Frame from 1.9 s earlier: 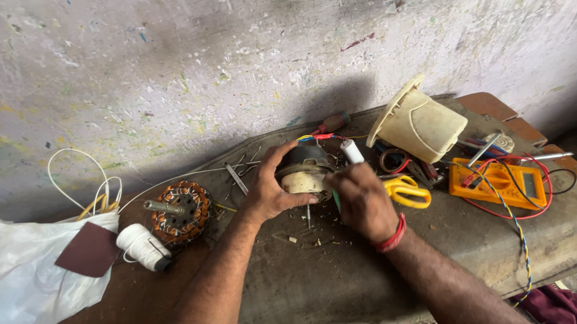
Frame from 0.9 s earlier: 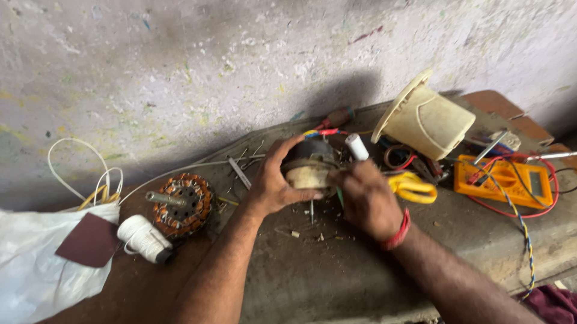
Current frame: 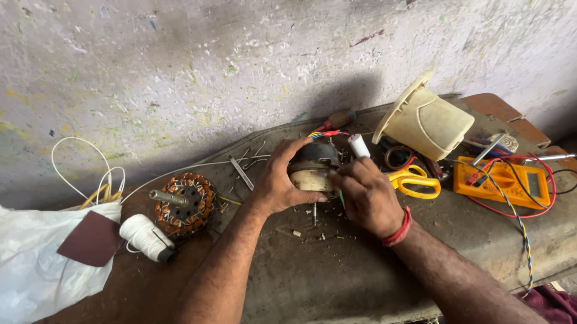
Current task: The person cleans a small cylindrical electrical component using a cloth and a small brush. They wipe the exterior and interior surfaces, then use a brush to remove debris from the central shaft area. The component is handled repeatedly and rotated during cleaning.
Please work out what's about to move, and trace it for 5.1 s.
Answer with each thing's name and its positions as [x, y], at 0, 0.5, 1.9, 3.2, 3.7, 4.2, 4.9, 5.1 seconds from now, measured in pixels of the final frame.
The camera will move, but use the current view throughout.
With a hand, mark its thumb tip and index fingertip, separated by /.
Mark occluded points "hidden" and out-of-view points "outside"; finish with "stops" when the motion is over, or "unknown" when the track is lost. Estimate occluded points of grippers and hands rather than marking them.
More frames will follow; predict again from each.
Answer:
small black and cream electric motor: [313, 168] [314, 171] [314, 171] [312, 166] [309, 165] [311, 168] [321, 158] [320, 161]
yellow-handled scissors: [402, 179] [401, 181] [399, 186] [405, 179] [404, 184] [424, 188] [422, 192] [419, 191]
left hand: [326, 201]/[310, 137] [327, 202]/[312, 141] [328, 203]/[313, 140] [321, 197]/[305, 138] [317, 193]/[300, 137] [318, 196]/[303, 139] [337, 176]/[302, 137] [335, 176]/[301, 137]
right hand: [345, 187]/[332, 174] [345, 189]/[331, 175] [346, 185]/[334, 173] [348, 181]/[339, 170] [345, 184]/[333, 173] [366, 173]/[360, 162] [351, 162]/[351, 160] [347, 166]/[346, 162]

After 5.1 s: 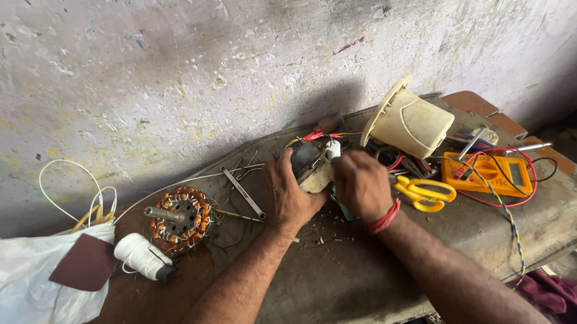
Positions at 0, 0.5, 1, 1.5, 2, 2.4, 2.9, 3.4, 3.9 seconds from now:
yellow-handled scissors: [408, 188] [409, 192] [410, 194] [409, 196] [406, 197] [403, 198] [404, 193] [407, 193] [396, 192]
right hand: [337, 169]/[336, 165] [337, 172]/[336, 168] [335, 173]/[335, 168] [334, 178]/[333, 171] [335, 181]/[331, 168] [333, 186]/[325, 168] stops

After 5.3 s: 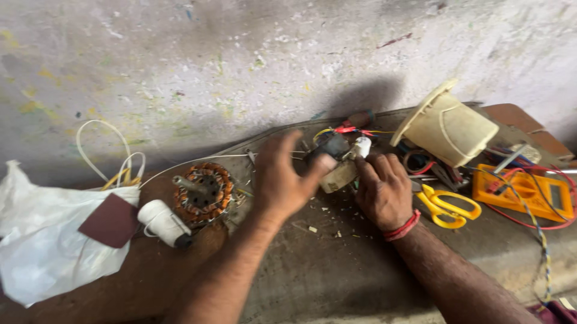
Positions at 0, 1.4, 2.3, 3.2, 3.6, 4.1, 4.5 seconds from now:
left hand: [328, 161]/[298, 132] [120, 145]/[107, 128] [353, 183]/[336, 130] [349, 183]/[335, 131] [356, 180]/[333, 130] [347, 182]/[332, 131] [353, 177]/[332, 129]
right hand: [363, 176]/[356, 157] [370, 170]/[365, 157] [375, 164]/[364, 151] [370, 166]/[366, 159] [366, 173]/[360, 162] [366, 172]/[361, 162] [361, 176]/[354, 162]

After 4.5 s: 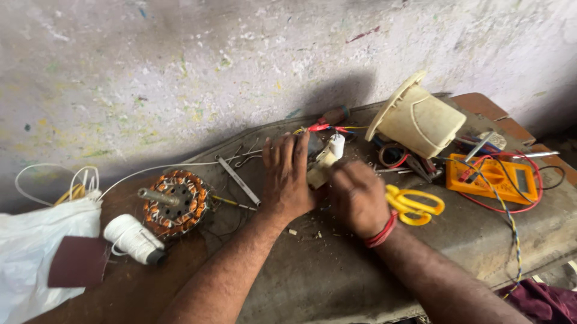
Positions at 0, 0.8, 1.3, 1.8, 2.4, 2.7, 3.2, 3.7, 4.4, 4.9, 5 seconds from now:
yellow-handled scissors: [398, 199] [413, 197] stops
maroon cloth with white print: [543, 302] [543, 302] [543, 302] [543, 302] [543, 302] [508, 303] [427, 272] [281, 251] [284, 267] [322, 257] [312, 260]
left hand: [328, 176]/[303, 129] [327, 180]/[305, 131] [329, 178]/[308, 132] [324, 178]/[303, 132] [322, 179]/[296, 133] [322, 178]/[298, 132] [324, 181]/[297, 133] [307, 175]/[296, 135] [311, 175]/[296, 132] [320, 177]/[295, 133] [315, 175]/[296, 132]
right hand: [335, 175]/[327, 161] [359, 157]/[360, 150] [527, 306]/[520, 307] [495, 239]/[494, 246] [466, 219]/[466, 221] [449, 218]/[450, 217] [427, 188]/[433, 180] [318, 200]/[302, 183] [308, 198]/[298, 192] [334, 150]/[332, 146] [333, 153]/[330, 148]

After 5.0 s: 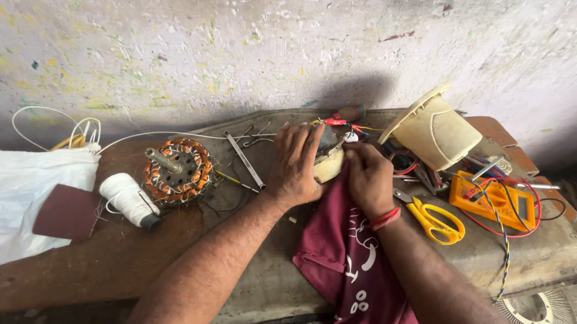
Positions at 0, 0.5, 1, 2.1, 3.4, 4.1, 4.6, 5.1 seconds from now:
right hand: [350, 150]/[348, 144] [337, 180]/[327, 168] [345, 168]/[347, 161] [346, 159]/[349, 153] [333, 182]/[324, 176] [330, 197]/[318, 185] [339, 175]/[335, 167] [356, 155]/[359, 150]

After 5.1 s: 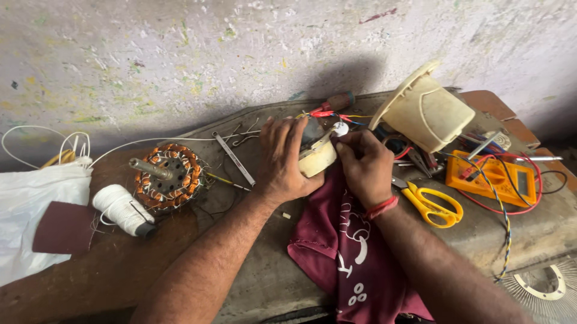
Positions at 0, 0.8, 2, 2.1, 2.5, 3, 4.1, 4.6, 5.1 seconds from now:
maroon cloth with white print: [346, 243] [347, 242] [346, 249] [346, 249] [346, 243] [346, 245] [346, 249] [353, 260] [355, 256]
left hand: [322, 163]/[306, 115] [323, 166]/[306, 116] [317, 153]/[306, 114] [323, 165]/[306, 117] [319, 169]/[304, 117] [324, 168]/[308, 117] [320, 141]/[307, 119] [324, 138]/[306, 116] [299, 123]/[308, 119]
right hand: [343, 145]/[346, 140] [342, 146]/[344, 139] [316, 190]/[310, 186] [322, 185]/[312, 179] [337, 159]/[333, 153] [345, 152]/[343, 147] [333, 187]/[333, 150] [317, 208]/[308, 184] [324, 186]/[314, 164]

